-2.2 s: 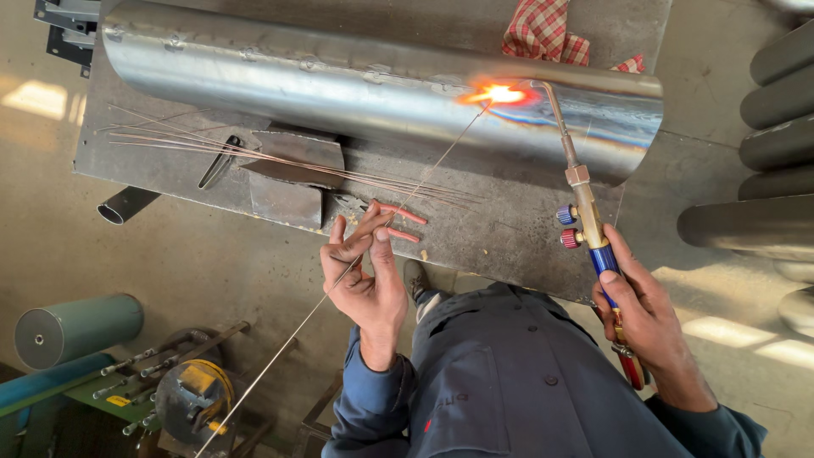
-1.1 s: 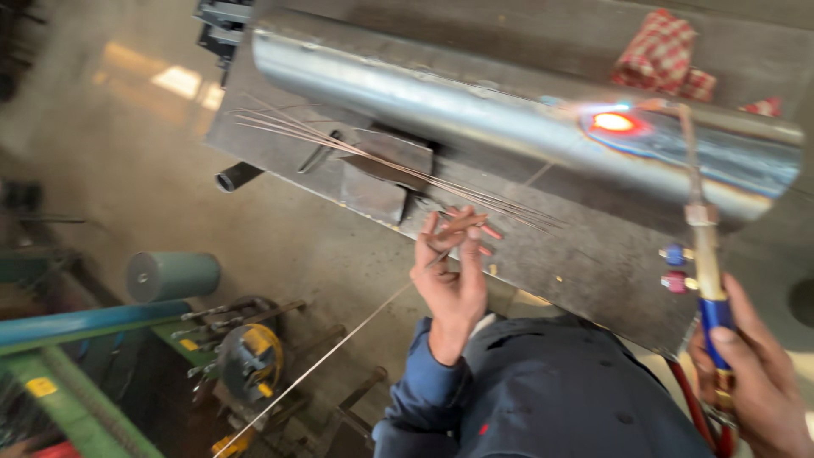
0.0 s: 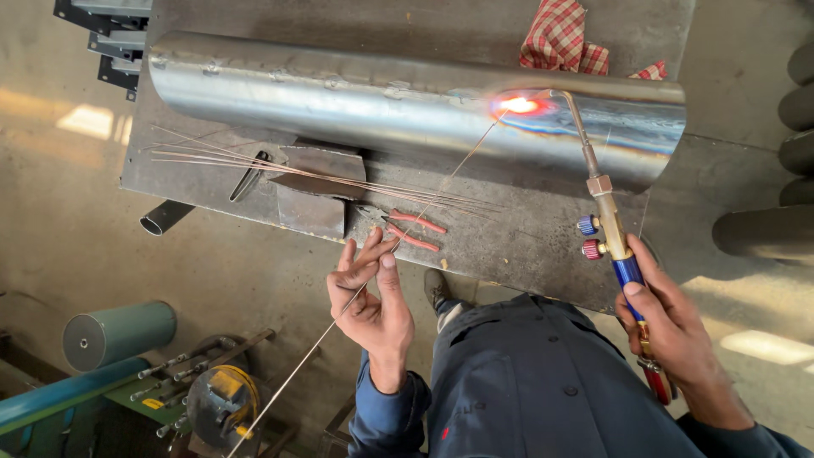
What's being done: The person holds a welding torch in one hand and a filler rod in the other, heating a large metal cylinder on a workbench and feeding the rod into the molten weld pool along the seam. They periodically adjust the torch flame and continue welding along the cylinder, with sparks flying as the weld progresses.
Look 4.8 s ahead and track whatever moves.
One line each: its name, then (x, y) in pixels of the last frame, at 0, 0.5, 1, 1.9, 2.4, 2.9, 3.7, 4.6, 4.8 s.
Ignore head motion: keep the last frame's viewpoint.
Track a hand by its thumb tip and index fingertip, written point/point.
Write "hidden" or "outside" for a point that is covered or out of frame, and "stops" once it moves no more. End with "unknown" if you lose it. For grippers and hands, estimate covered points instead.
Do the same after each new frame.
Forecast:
left hand: (387, 255)/(374, 268) (388, 257)/(375, 275) (393, 253)/(380, 270) (394, 249)/(384, 265) (394, 248)/(384, 264) (395, 247)/(385, 263) stops

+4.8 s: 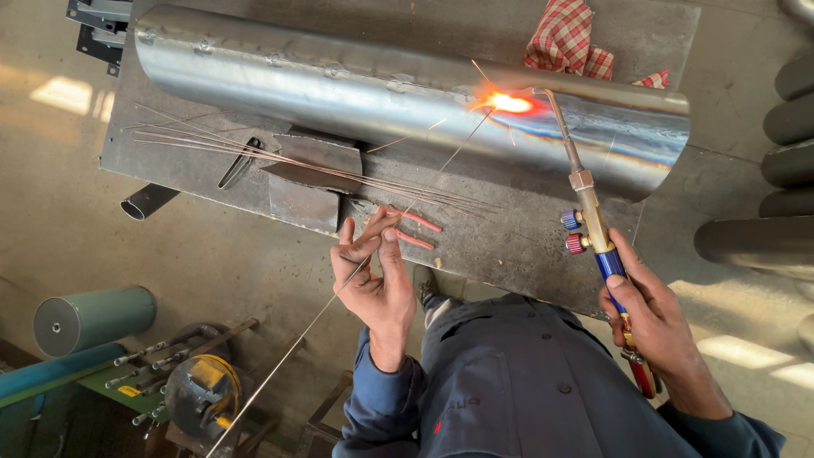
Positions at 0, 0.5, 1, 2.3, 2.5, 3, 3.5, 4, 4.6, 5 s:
gas welding torch with blue handle: (596, 230) (596, 233) (599, 237) (616, 245) (645, 262) (698, 287) (720, 349) (745, 439) (653, 279) (650, 234)
long thin filler rod: (346, 282) (347, 285) (346, 290) (357, 268) (372, 248) (385, 254) (362, 270) (330, 270) (364, 243) (383, 222)
left hand: (389, 230)/(379, 245) (390, 232)/(379, 246) (392, 233)/(382, 249) (387, 230)/(377, 237) (386, 232)/(377, 238) (365, 274)/(369, 264) (333, 283)/(347, 287) (326, 280)/(334, 280) (351, 256)/(354, 245) (381, 230)/(378, 213)
right hand: (613, 282)/(613, 235) (613, 286)/(613, 237) (617, 290)/(617, 242) (628, 301)/(632, 247) (643, 320)/(648, 260) (696, 343)/(689, 298) (694, 404)/(716, 380) (674, 452)/(672, 415) (634, 345)/(611, 319) (662, 288)/(653, 243)

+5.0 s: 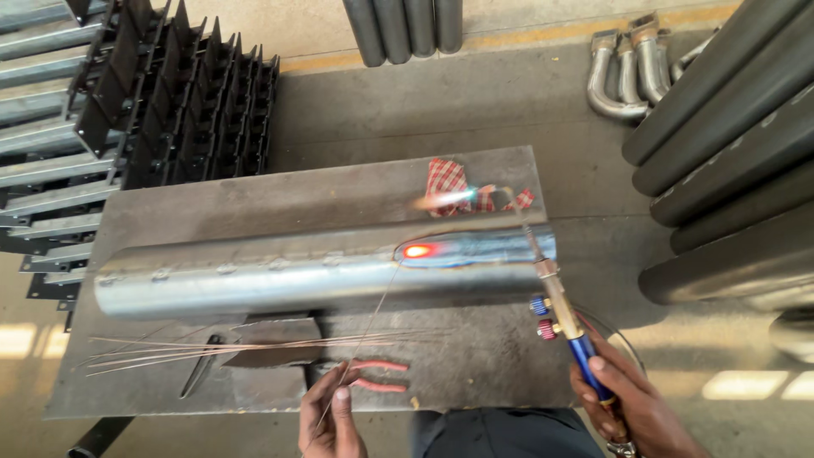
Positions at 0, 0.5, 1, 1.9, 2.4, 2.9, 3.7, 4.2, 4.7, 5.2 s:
gas welding torch with blue handle: (566, 317) (544, 316) (532, 330) stops
long thin filler rod: (341, 380) (349, 372) (336, 424) (333, 450) (326, 457) stops
left hand: (341, 390)/(335, 373) (345, 382)/(338, 375) (358, 374)/(351, 379) (350, 404)/(341, 422) (347, 402)/(336, 422) (346, 406)/(334, 427) (352, 399)/(340, 420) (351, 396)/(341, 416) (352, 394)/(341, 414) (354, 392)/(345, 410)
right hand: (594, 362)/(574, 322) (570, 357)/(551, 316) (557, 363)/(540, 320) stops

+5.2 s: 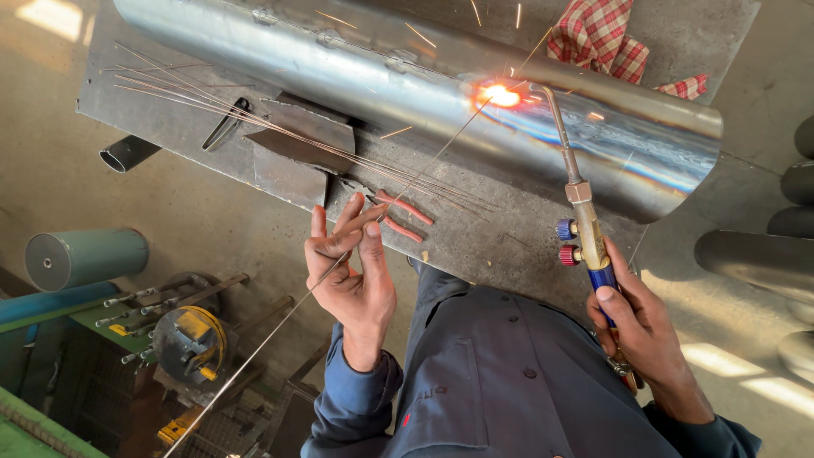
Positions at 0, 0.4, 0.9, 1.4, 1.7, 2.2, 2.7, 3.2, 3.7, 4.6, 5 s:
left hand: (372, 224)/(357, 237) (373, 221)/(358, 234) (373, 220)/(358, 233) (377, 218)/(361, 232) (382, 215)/(366, 227) (383, 213)/(367, 225) (383, 213)/(368, 224) (386, 208)/(372, 218) (388, 207)/(372, 216) (391, 202)/(374, 213) (391, 201)/(376, 210)

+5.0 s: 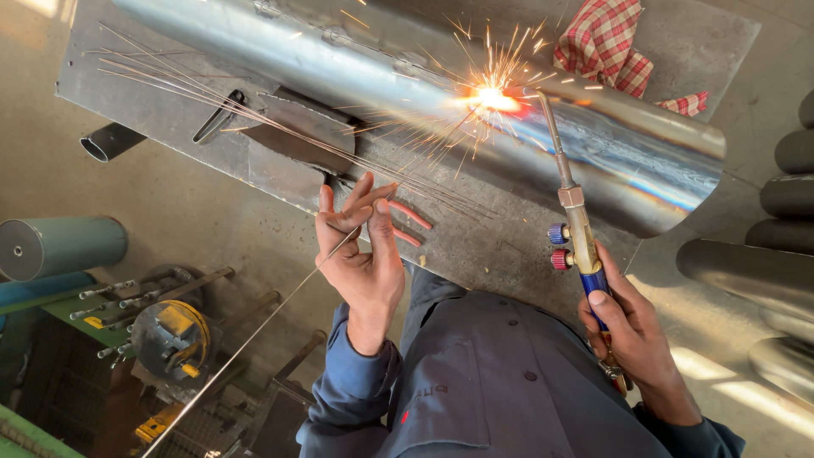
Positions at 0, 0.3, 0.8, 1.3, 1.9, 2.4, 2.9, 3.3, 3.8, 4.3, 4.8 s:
gas welding torch with blue handle: (584, 248) (587, 252) (595, 256) (626, 272) (642, 276) (646, 277) (624, 266) (618, 261) (713, 294) (726, 267) (712, 264)
long thin filler rod: (312, 276) (308, 274) (299, 296) (306, 312) (310, 335) (303, 335) (295, 314) (292, 310) (495, 346) (568, 340) (615, 340)
left hand: (382, 202)/(367, 211) (382, 201)/(365, 209) (375, 221)/(354, 231) (394, 227)/(375, 237) (407, 233)/(386, 243) (409, 231)/(387, 244) (394, 215)/(376, 228) (386, 215)/(369, 225) (568, 310)/(603, 292) (696, 328)/(696, 328) (713, 337)/(704, 330)
right hand: (593, 296)/(595, 245) (597, 301)/(595, 247) (606, 305)/(608, 251) (635, 325)/(635, 266) (655, 334)/(652, 271) (659, 335)/(655, 271) (636, 321)/(633, 260) (629, 316)/(624, 254) (715, 373)/(705, 274) (697, 319)/(708, 220) (700, 324)/(704, 220)

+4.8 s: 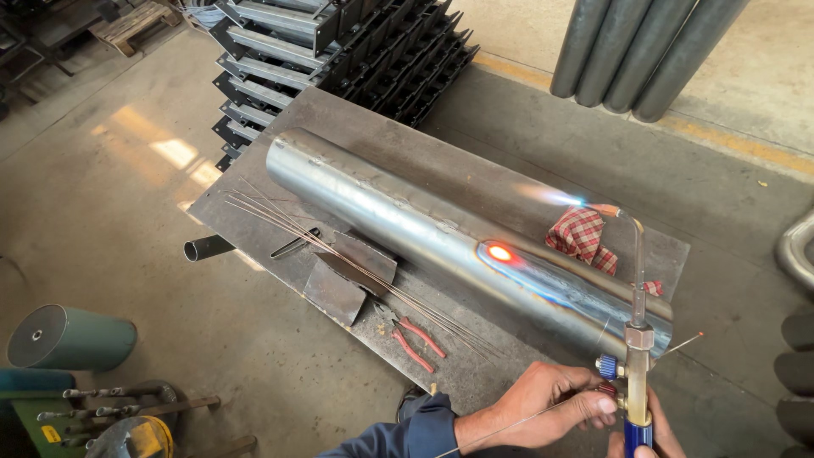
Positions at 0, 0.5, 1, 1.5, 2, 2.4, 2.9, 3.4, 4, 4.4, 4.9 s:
gas welding torch with blue handle: (637, 393) (634, 395) (622, 397) (611, 395) (606, 392) (605, 394) (605, 393) (609, 388) (608, 381) (560, 375) (560, 377)
long thin filler rod: (553, 410) (549, 415) (549, 412) (548, 379) (553, 373) (553, 373) (521, 385) (483, 394) (371, 378) (339, 353) (343, 351)
left hand: (606, 401)/(610, 407) (604, 402)/(611, 403) (600, 394)/(610, 408) (593, 360)/(604, 373) (593, 363)/(598, 372) (590, 362)/(597, 374) (582, 363)/(591, 370) (578, 356)/(588, 368) (439, 346)/(455, 336) (400, 305)/(394, 308) (410, 308)/(403, 309)
right hand: (632, 439)/(631, 363) (639, 455)/(633, 385) (631, 453)/(626, 391) (621, 450)/(616, 390) (617, 444)/(611, 385) (616, 443)/(610, 388) (613, 445)/(613, 388) (616, 436)/(608, 381) (613, 429)/(613, 378) (569, 422)/(570, 378) (568, 421)/(571, 378)

